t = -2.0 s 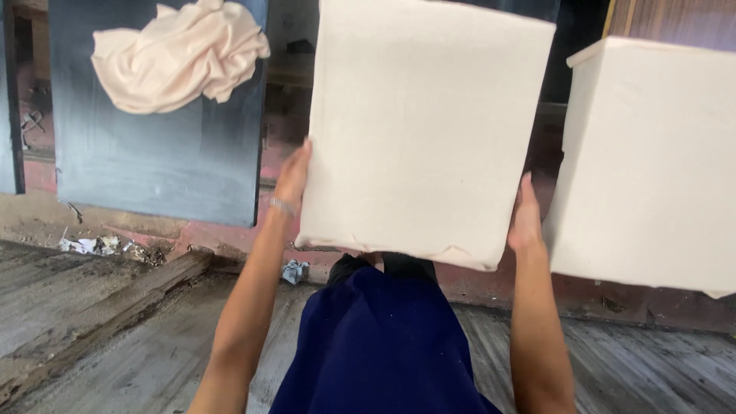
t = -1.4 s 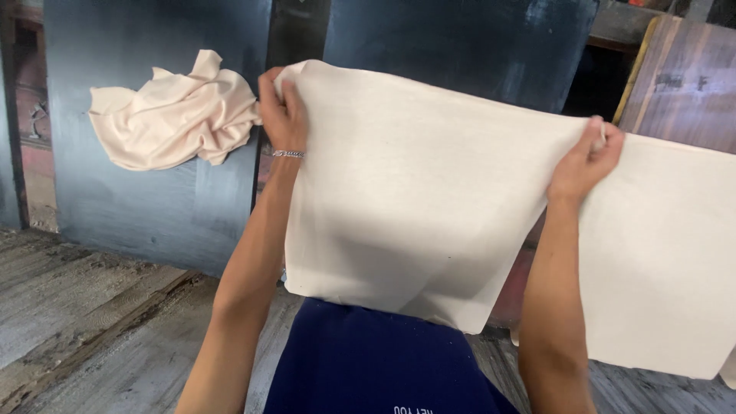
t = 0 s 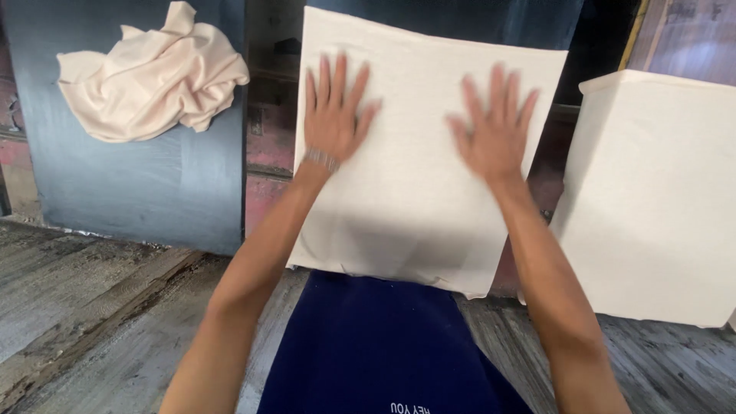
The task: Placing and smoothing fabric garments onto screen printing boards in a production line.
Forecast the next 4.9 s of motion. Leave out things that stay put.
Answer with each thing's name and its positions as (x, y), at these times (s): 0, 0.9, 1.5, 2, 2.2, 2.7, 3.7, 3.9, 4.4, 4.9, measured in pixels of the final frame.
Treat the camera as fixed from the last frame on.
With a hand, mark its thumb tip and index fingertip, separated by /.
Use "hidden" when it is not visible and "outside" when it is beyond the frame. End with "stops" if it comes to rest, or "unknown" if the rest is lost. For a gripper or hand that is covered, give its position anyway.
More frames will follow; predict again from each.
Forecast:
cream fabric shirt panel: (414, 155) (418, 171) stops
cream fabric shirt panel: (152, 78) (152, 78) (152, 78) (152, 78) (171, 83) outside outside outside (62, 36) (86, 113)
left hand: (378, 111)/(372, 73) (257, 292)/(254, 268) (200, 288)/(210, 273) (94, 129)/(75, 104) (136, 115)/(132, 98) outside outside outside outside (4, 179)/outside
right hand: (445, 124)/(459, 85) (316, 215)/(347, 191) (331, 206)/(345, 178) (363, 200)/(359, 188) (156, 193)/(164, 199) (20, 210)/(30, 185) outside outside (231, 142)/(242, 144) (249, 225)/(255, 225)

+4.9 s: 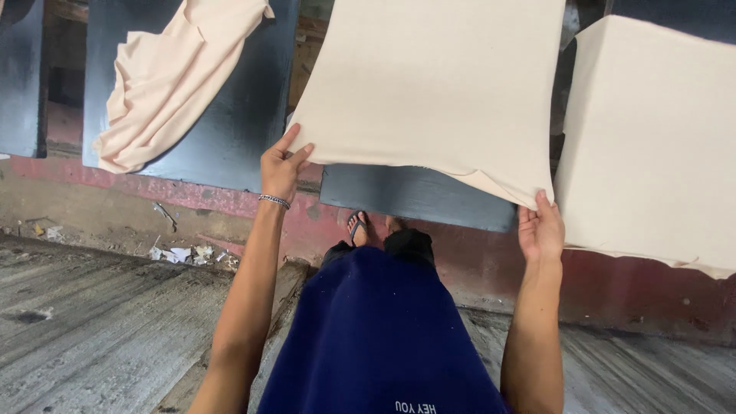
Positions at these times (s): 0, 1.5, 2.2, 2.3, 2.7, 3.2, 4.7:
cream fabric shirt panel: (435, 83) (436, 116) (439, 99) (435, 105) (441, 100) (435, 108) (433, 136)
left hand: (313, 148)/(297, 128) (338, 58)/(349, 72) outside outside (413, 44)/(416, 14) (433, 24)/outside (373, 49)/(369, 46)
right hand: (543, 191)/(544, 193) (547, 91)/(530, 103) (602, 7)/(595, 31) (588, 14)/(583, 39) (468, 61)/(478, 33) (441, 48)/(450, 15) (544, 40)/(538, 33)

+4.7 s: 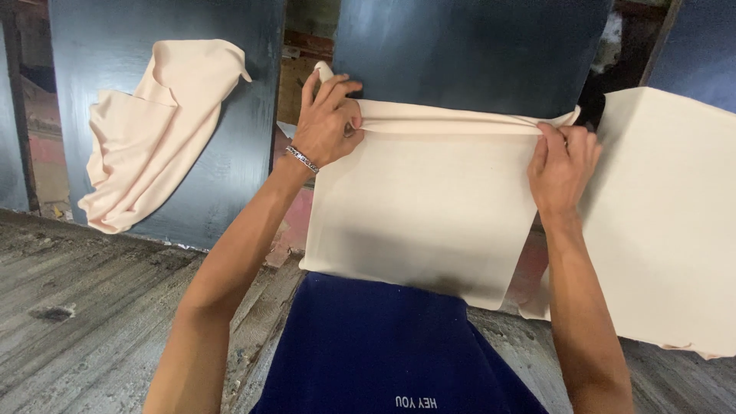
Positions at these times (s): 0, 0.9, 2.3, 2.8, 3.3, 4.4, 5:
cream fabric shirt panel: (423, 201) (428, 174) (447, 174) stops
cream fabric shirt panel: (159, 132) (159, 132) (159, 132) (177, 129) (110, 154) outside (131, 22)
left hand: (356, 123)/(351, 126) (328, 34)/(322, 14) (224, 270)/(233, 261) (115, 172)/(103, 163) (34, 181)/(80, 175) outside outside
right hand: (547, 134)/(540, 127) (578, 69)/(591, 69) (299, 244)/(323, 222) (231, 247)/(261, 222) (62, 200)/(31, 197) outside (253, 117)/(270, 111)

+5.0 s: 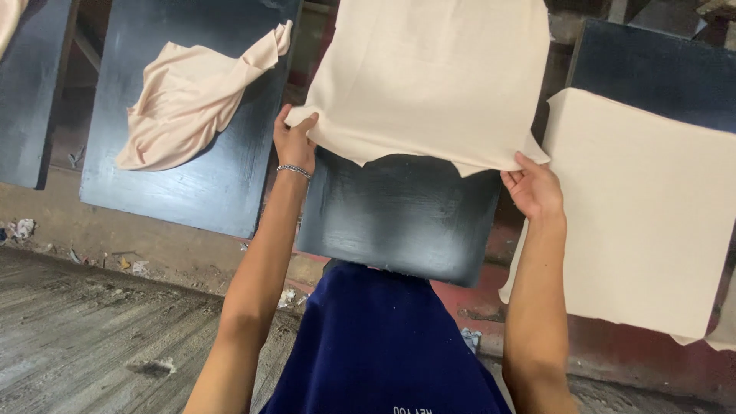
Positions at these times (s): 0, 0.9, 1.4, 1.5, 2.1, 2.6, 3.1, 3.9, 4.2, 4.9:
cream fabric shirt panel: (431, 80) (407, 185) (402, 194) (403, 193) (413, 165) (417, 155) (414, 159) (415, 176) stops
left hand: (318, 113)/(289, 104) (284, 231)/(272, 214) (289, 251)/(277, 234) (289, 252)/(279, 235) (315, 117)/(325, 120) (303, 47)/(302, 47) (310, 51)/(309, 47) (339, 250)/(336, 217) (264, 288)/(264, 269) (149, 108)/(152, 111)
right hand: (518, 152)/(522, 149) (511, 274)/(517, 282) (497, 288)/(502, 293) (495, 286)/(499, 291) (514, 164)/(491, 167) (558, 90)/(558, 101) (540, 87)/(546, 98) (358, 214)/(386, 190) (273, 229)/(296, 200) (392, 137)/(427, 132)

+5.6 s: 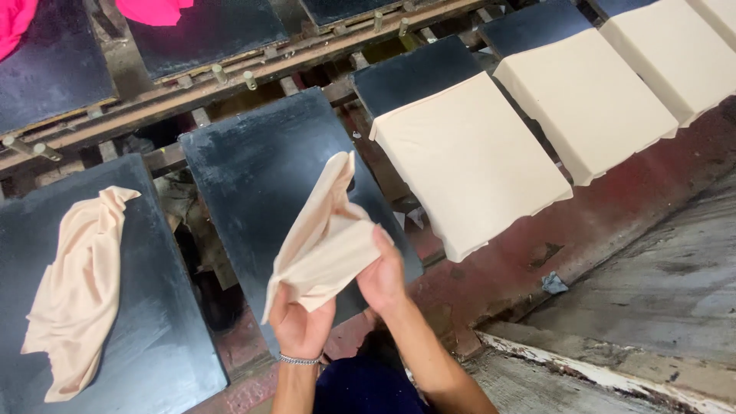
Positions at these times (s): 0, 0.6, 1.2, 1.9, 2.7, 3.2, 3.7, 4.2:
cream fabric shirt panel: (324, 247) (306, 238) (235, 101) (293, 184) (319, 230) (324, 233) (328, 238) (336, 235)
left hand: (282, 280)/(298, 242) (141, 224)/(161, 210) (92, 143)/(63, 134) (235, 307)/(210, 298) (266, 370)/(243, 359) (225, 261)/(236, 262) (186, 207)/(182, 218) (225, 199)/(198, 181)
right hand: (375, 227)/(358, 217) (392, 123)/(390, 119) (356, 51)/(359, 54) (413, 207)/(414, 207) (439, 259)/(444, 262) (381, 183)/(374, 197) (358, 113)/(364, 120) (345, 128)/(353, 111)

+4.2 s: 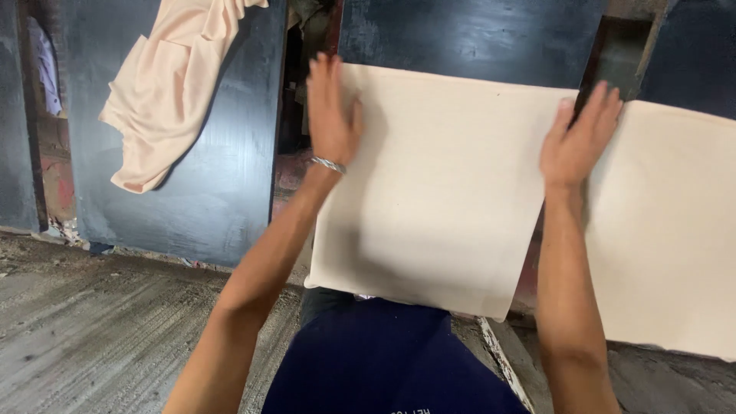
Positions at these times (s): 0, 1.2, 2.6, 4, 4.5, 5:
cream fabric shirt panel: (437, 190) (478, 183) stops
cream fabric shirt panel: (170, 90) (170, 90) (170, 90) (49, 202) (108, 91) outside
left hand: (354, 99)/(337, 59) (199, 329)/(209, 310) (209, 328)/(245, 299) outside outside outside
right hand: (568, 104)/(605, 85) (273, 394)/(277, 375) (136, 180)/(164, 187) outside unknown

